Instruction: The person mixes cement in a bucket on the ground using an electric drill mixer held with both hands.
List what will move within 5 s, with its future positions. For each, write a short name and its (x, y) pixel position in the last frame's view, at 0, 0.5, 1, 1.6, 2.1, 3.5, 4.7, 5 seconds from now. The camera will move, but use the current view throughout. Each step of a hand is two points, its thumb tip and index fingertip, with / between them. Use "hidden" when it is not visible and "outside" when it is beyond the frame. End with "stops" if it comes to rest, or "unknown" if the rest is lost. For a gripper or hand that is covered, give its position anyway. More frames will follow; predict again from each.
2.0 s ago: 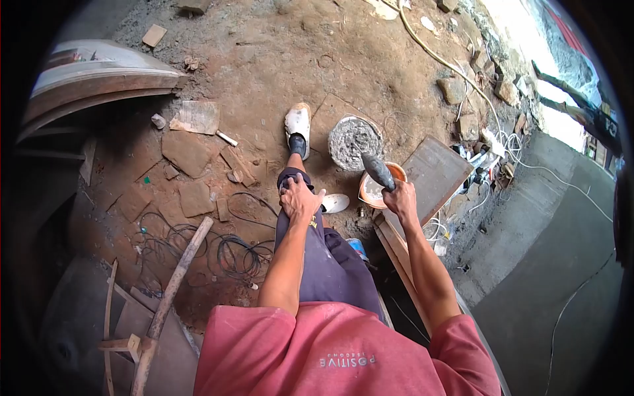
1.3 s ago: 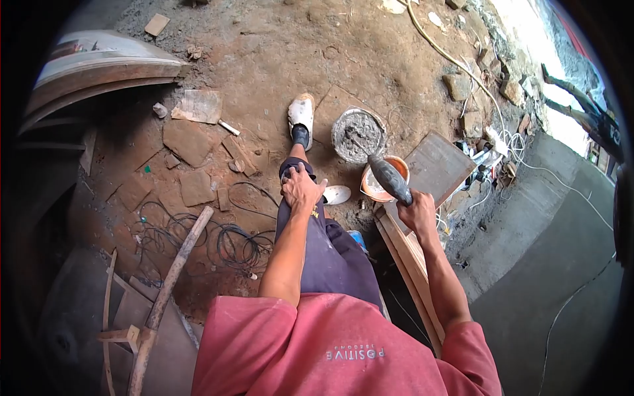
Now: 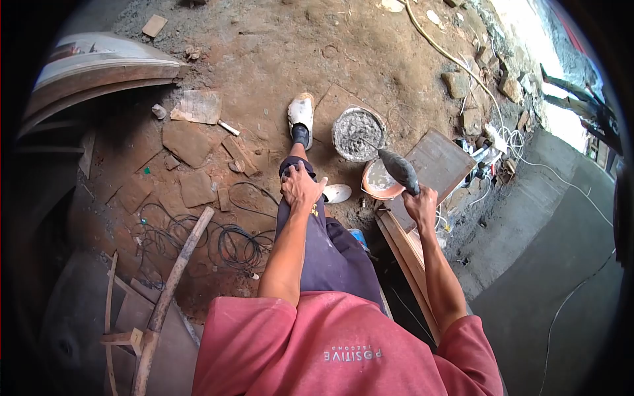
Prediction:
gray electric drill mixer: (399, 170) (412, 198) (400, 180) (413, 184) (387, 159) (384, 158) (388, 162) (409, 175)
right hand: (410, 189)/(414, 190) (425, 220)/(427, 220) (408, 198)/(411, 197) (426, 207)/(430, 208) (399, 174)/(402, 173) (396, 174)/(398, 174) (398, 176)/(403, 178) (420, 196)/(426, 197)

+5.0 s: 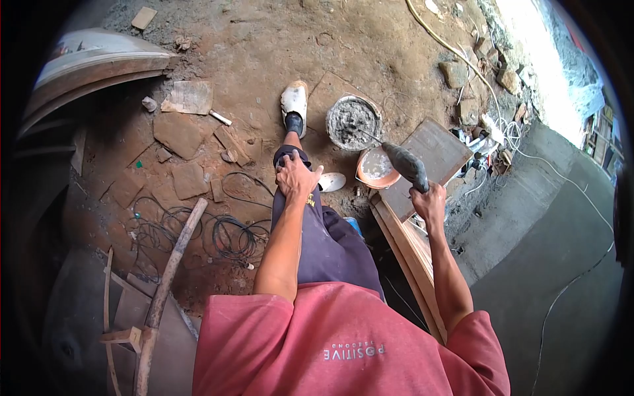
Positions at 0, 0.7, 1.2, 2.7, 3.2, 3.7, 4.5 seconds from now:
gray electric drill mixer: (405, 166) (396, 156) (419, 183) (387, 154) (413, 183) (385, 154) (386, 153)
right hand: (417, 188)/(422, 189) (402, 174)/(406, 174) (434, 205)/(437, 206) (396, 172)/(399, 172) (424, 206)/(428, 206) (392, 169)/(394, 170) (394, 167)/(396, 166)

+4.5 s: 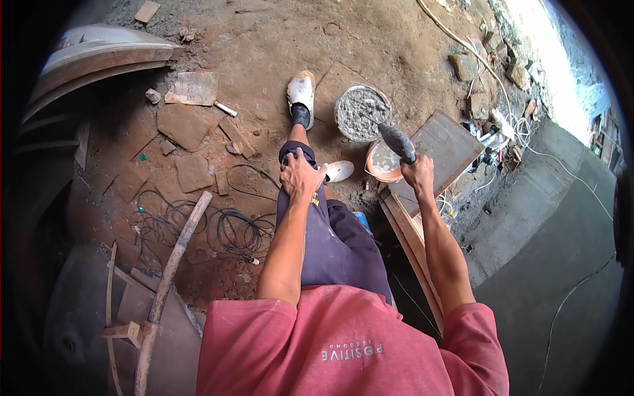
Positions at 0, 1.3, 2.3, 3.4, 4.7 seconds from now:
left hand: (324, 165)/(295, 146) (324, 169)/(297, 152) (326, 170)/(298, 152) (327, 171)/(301, 152) (335, 169)/(320, 148)

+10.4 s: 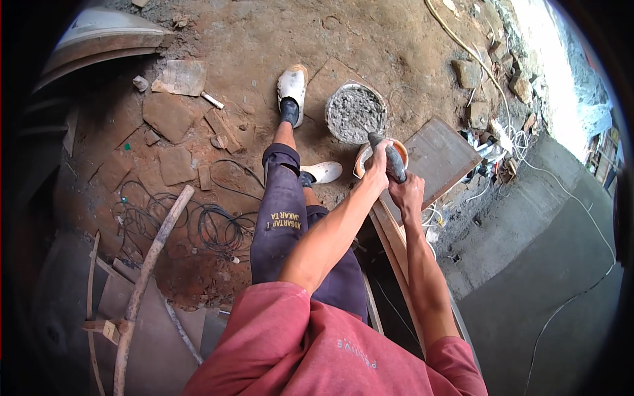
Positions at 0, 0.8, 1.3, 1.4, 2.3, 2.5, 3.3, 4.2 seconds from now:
gray electric drill mixer: (391, 160) (390, 161) (390, 161) (390, 161) (392, 161) (392, 162) (425, 199) (423, 189)
left hand: (392, 139)/(394, 147) (390, 138)/(392, 147) (391, 139)/(392, 147) (391, 139)/(392, 146) (391, 139)/(391, 146) (391, 139)/(392, 147) (397, 191)/(391, 194) (309, 178)/(275, 146)
right hand: (391, 173)/(397, 172) (391, 177)/(396, 176) (390, 176)/(396, 175) (391, 176)/(397, 175) (393, 175)/(397, 174) (393, 175)/(398, 174) (427, 225)/(431, 223) (431, 214)/(435, 218)

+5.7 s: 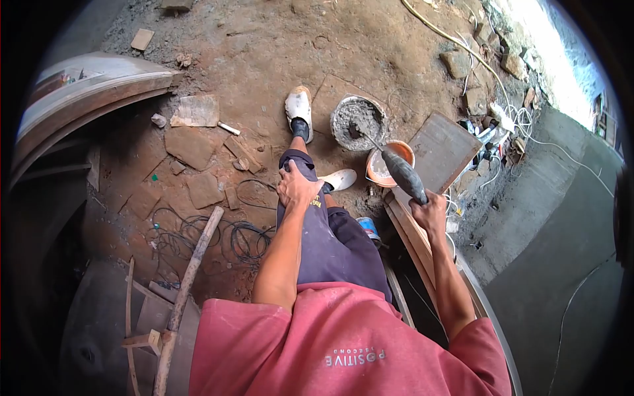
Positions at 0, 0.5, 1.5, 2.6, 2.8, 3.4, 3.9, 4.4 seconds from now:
gray electric drill mixer: (402, 175) (379, 173) (395, 160) (414, 177) (390, 156) (415, 187) (384, 173) (421, 184)
right hand: (415, 199)/(418, 198) (391, 188)/(394, 185) (404, 178)/(409, 177) (425, 199)/(428, 201) (398, 171)/(402, 171) (434, 206)/(433, 198) (397, 188)/(398, 183) (437, 205)/(441, 204)

